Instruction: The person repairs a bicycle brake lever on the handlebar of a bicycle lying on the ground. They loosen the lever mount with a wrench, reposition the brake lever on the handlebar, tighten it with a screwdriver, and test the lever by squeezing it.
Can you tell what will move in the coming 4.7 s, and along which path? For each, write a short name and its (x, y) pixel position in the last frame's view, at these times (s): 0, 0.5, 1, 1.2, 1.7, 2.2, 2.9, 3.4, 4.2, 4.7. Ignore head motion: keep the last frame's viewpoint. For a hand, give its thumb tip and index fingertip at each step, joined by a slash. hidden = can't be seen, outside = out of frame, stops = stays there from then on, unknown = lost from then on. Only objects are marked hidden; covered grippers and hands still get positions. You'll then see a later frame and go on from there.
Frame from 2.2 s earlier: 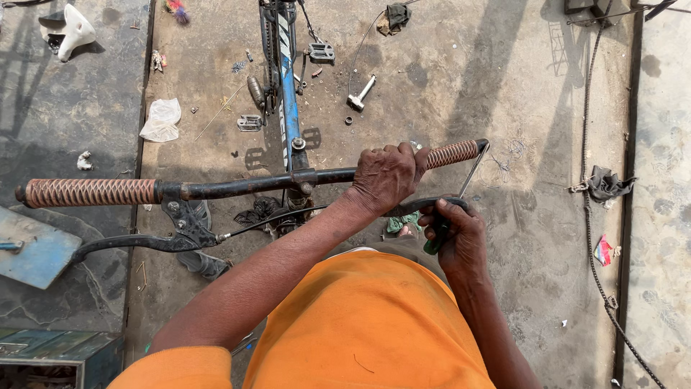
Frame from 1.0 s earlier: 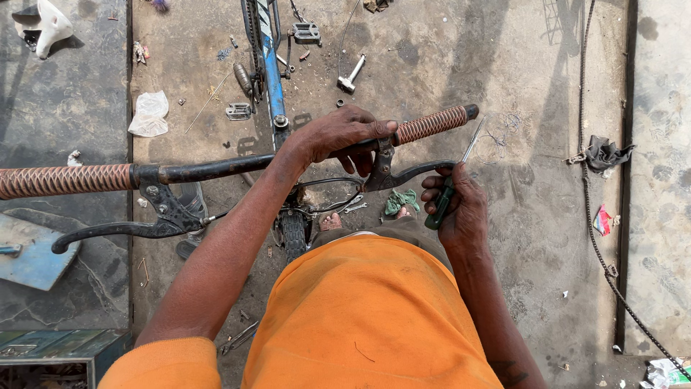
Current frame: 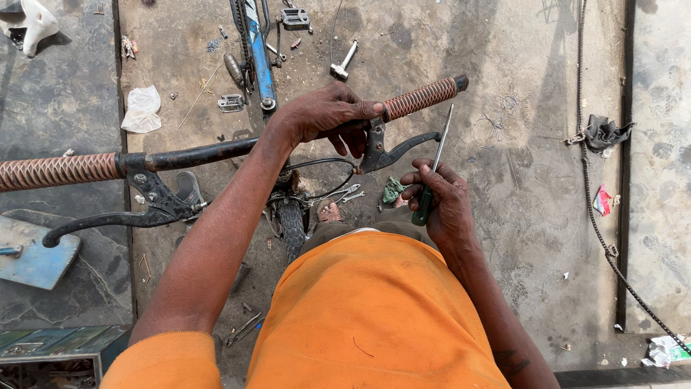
green-handled screwdriver: (434, 171) (437, 181) (415, 174) (407, 169) (421, 172) (425, 177) (438, 174) (432, 171) (460, 154) (452, 137)
black brake lever: (387, 157) (384, 155) (375, 158) (375, 164) (384, 168) (388, 171) (401, 171) (400, 169) (427, 168) (421, 142)
blue and white bicycle: (266, 92) (268, 94) (289, 94) (295, 95) (297, 95) (292, 100) (278, 110) (272, 107) (269, 113) (275, 100)
left hand: (378, 109)/(362, 134) (376, 107)/(363, 126) (367, 118)/(360, 117) (367, 116)/(360, 122) (369, 110)/(360, 128) (375, 119)/(361, 141) (394, 122)/(380, 148) (398, 121)/(378, 148) (415, 190)/(416, 111) (408, 166)/(402, 135)
right hand: (426, 168)/(418, 162) (429, 181)/(421, 173) (405, 184)/(400, 173) (394, 177)/(389, 164) (399, 182)/(394, 169) (404, 188)/(401, 174) (417, 189)/(418, 174) (416, 177)/(411, 165) (434, 174)/(434, 159) (427, 154)/(424, 142)

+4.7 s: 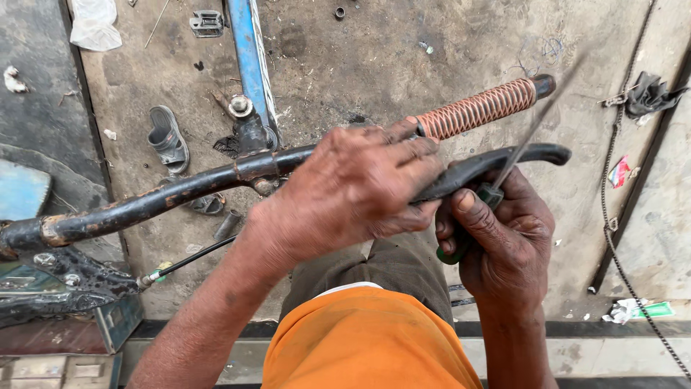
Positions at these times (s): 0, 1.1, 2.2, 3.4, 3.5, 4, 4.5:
green-handled screwdriver: (503, 176) (458, 212) (471, 214) (485, 225) (485, 224) (474, 237) (476, 228)
black brake lever: (459, 175) (403, 66) (444, 118) (465, 112) (459, 108) (438, 123) (404, 154)
blue and white bicycle: (255, 92) (269, 53) (268, 62) (253, 73) (253, 69) (286, 43) (334, 43)
left hand: (435, 208)/(433, 160) (390, 73)/(389, 76) (426, 153)/(428, 119) (428, 145)/(426, 136) (434, 137)/(432, 128) (396, 160)/(406, 133) (368, 197)/(375, 138)
right hand: (465, 195)/(461, 170) (457, 259)/(465, 219) (469, 246)/(477, 214) (467, 249)/(473, 225) (465, 250)/(471, 227) (459, 260)/(466, 241) (463, 247)/(473, 227)

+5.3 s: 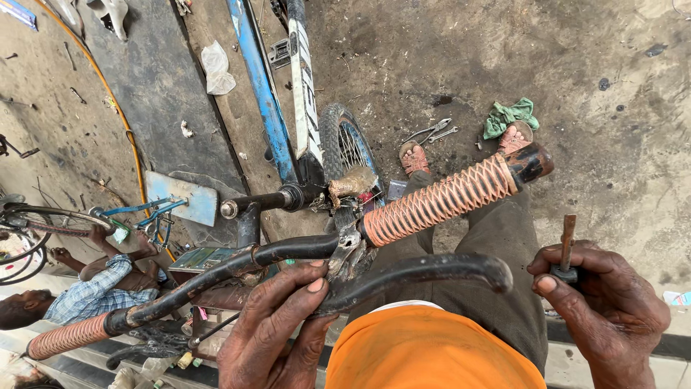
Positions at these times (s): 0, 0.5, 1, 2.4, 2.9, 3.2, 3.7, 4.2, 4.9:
green-handled screwdriver: (566, 255) (629, 210) (573, 249) (617, 119) (611, 87) (563, 110) (570, 121) (637, 67) (604, 242)
black brake lever: (373, 281) (381, 281) (392, 268) (430, 290) (438, 260) (418, 272) (393, 268) (388, 250) (321, 266)
blue and white bicycle: (289, 157) (278, 165) (274, 175) (281, 177) (285, 179) (269, 193) (266, 194) (285, 173) (312, 174)
left hand: (328, 317)/(320, 285) (362, 308)/(341, 285) (363, 299)/(339, 261) (414, 313)/(401, 264) (397, 273)/(404, 238) (369, 268)/(357, 252) (387, 293)/(335, 284) (391, 238)/(340, 244) (318, 278)/(301, 236)
right hand: (549, 279)/(561, 256) (589, 260)/(584, 210) (561, 294)/(537, 230) (671, 146)/(597, 120) (647, 133)/(571, 103) (599, 145)/(521, 112) (649, 131)/(552, 111) outside/(628, 57) (633, 265)/(597, 226)

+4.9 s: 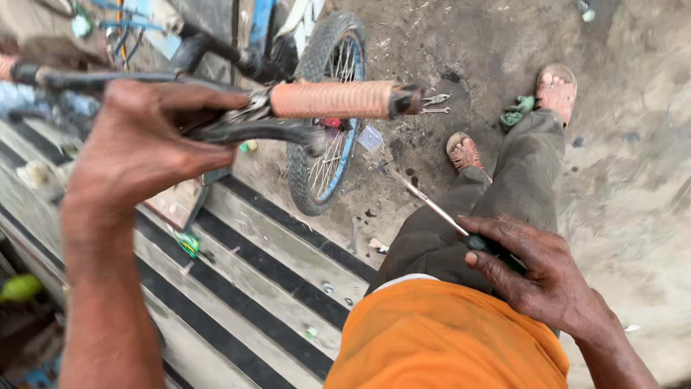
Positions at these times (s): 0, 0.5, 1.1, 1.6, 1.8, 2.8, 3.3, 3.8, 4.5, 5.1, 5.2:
green-handled screwdriver: (462, 231) (456, 243) (491, 217) (498, 198) (476, 162) (355, 119) (342, 143) (402, 137) (439, 140) (565, 138) (594, 135)
black brake lever: (238, 130) (228, 105) (237, 122) (246, 135) (250, 148) (271, 175) (273, 187) (329, 185) (345, 180) (338, 167) (341, 165)
blue and white bicycle: (268, 43) (275, 45) (268, 43) (260, 33) (258, 29) (245, 8) (249, 6) (257, 16) (262, 22) (248, 14) (246, 15)
left hand: (230, 138)/(232, 94) (222, 124)/(225, 85) (231, 148)/(221, 86) (231, 156)/(222, 104) (229, 162)/(227, 119) (257, 187)/(247, 139) (262, 187)/(251, 149) (305, 203)/(292, 150) (330, 211)/(316, 146) (322, 187)/(303, 146) (330, 183)/(308, 144)
right hand: (469, 256)/(465, 217) (476, 278)/(473, 242) (500, 251)/(502, 209) (510, 232)/(501, 190) (509, 194)/(491, 149) (444, 168)/(373, 99) (385, 202)/(355, 135) (469, 197)/(417, 131) (530, 152)/(460, 119) (623, 150)/(588, 120) (619, 156)/(588, 123)

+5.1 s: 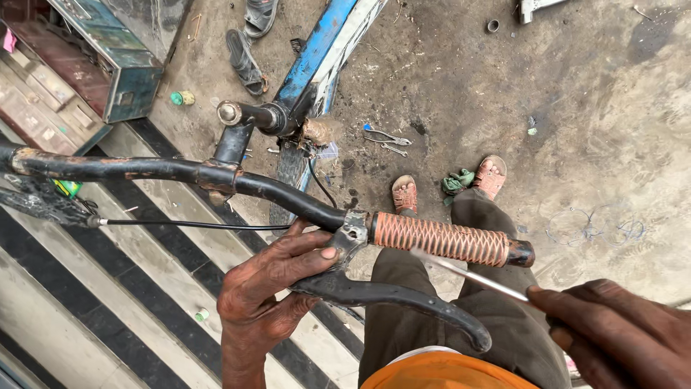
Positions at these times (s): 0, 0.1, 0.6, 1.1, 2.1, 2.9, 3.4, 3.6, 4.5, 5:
green-handled screwdriver: (518, 296) (541, 313) (466, 308) (498, 258) (567, 205) (627, 206) (546, 188) (540, 186) (506, 62) (507, 60)
black brake lever: (351, 289) (355, 288) (344, 277) (350, 276) (353, 256) (370, 224) (368, 211) (369, 204) (362, 216) (366, 218)
blue and white bicycle: (300, 89) (298, 90) (302, 87) (298, 84) (303, 84) (365, 9) (351, 11) (356, 0) outside outside
left hand: (328, 298)/(321, 254) (336, 296)/(328, 256) (283, 296)/(274, 232) (322, 243)/(314, 212) (347, 243)/(352, 208) (369, 200)/(382, 181) (397, 207)/(415, 186) (418, 192)/(429, 178) (402, 190)/(399, 171) (411, 187)/(409, 171)
right hand: (553, 328)/(538, 291) (555, 343)/(539, 299) (497, 359)/(484, 315) (533, 314)/(511, 262) (564, 246)/(558, 207) (604, 199)/(601, 162) (536, 199)/(539, 182) (550, 201)/(541, 182) (535, 118)/(514, 94) (539, 111)/(517, 90)

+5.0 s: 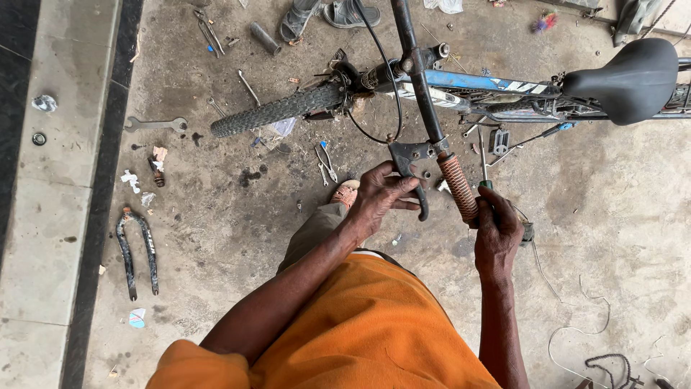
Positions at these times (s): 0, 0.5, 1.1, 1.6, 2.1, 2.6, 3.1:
green-handled screwdriver: (485, 176) (483, 179) (477, 179) (475, 181) (434, 238) (403, 230) (353, 198)
left hand: (413, 180)/(414, 174) (395, 149)/(401, 144) (391, 151)/(395, 148) (397, 149)/(396, 143) (407, 145)/(407, 141) (224, 269)/(228, 266) (208, 305)/(208, 303)
right hand: (484, 203)/(482, 189) (483, 206)/(482, 192) (478, 207)/(478, 191) (478, 205)/(477, 190) (430, 230)/(427, 226) (399, 225)/(399, 223) (399, 275)/(395, 268)

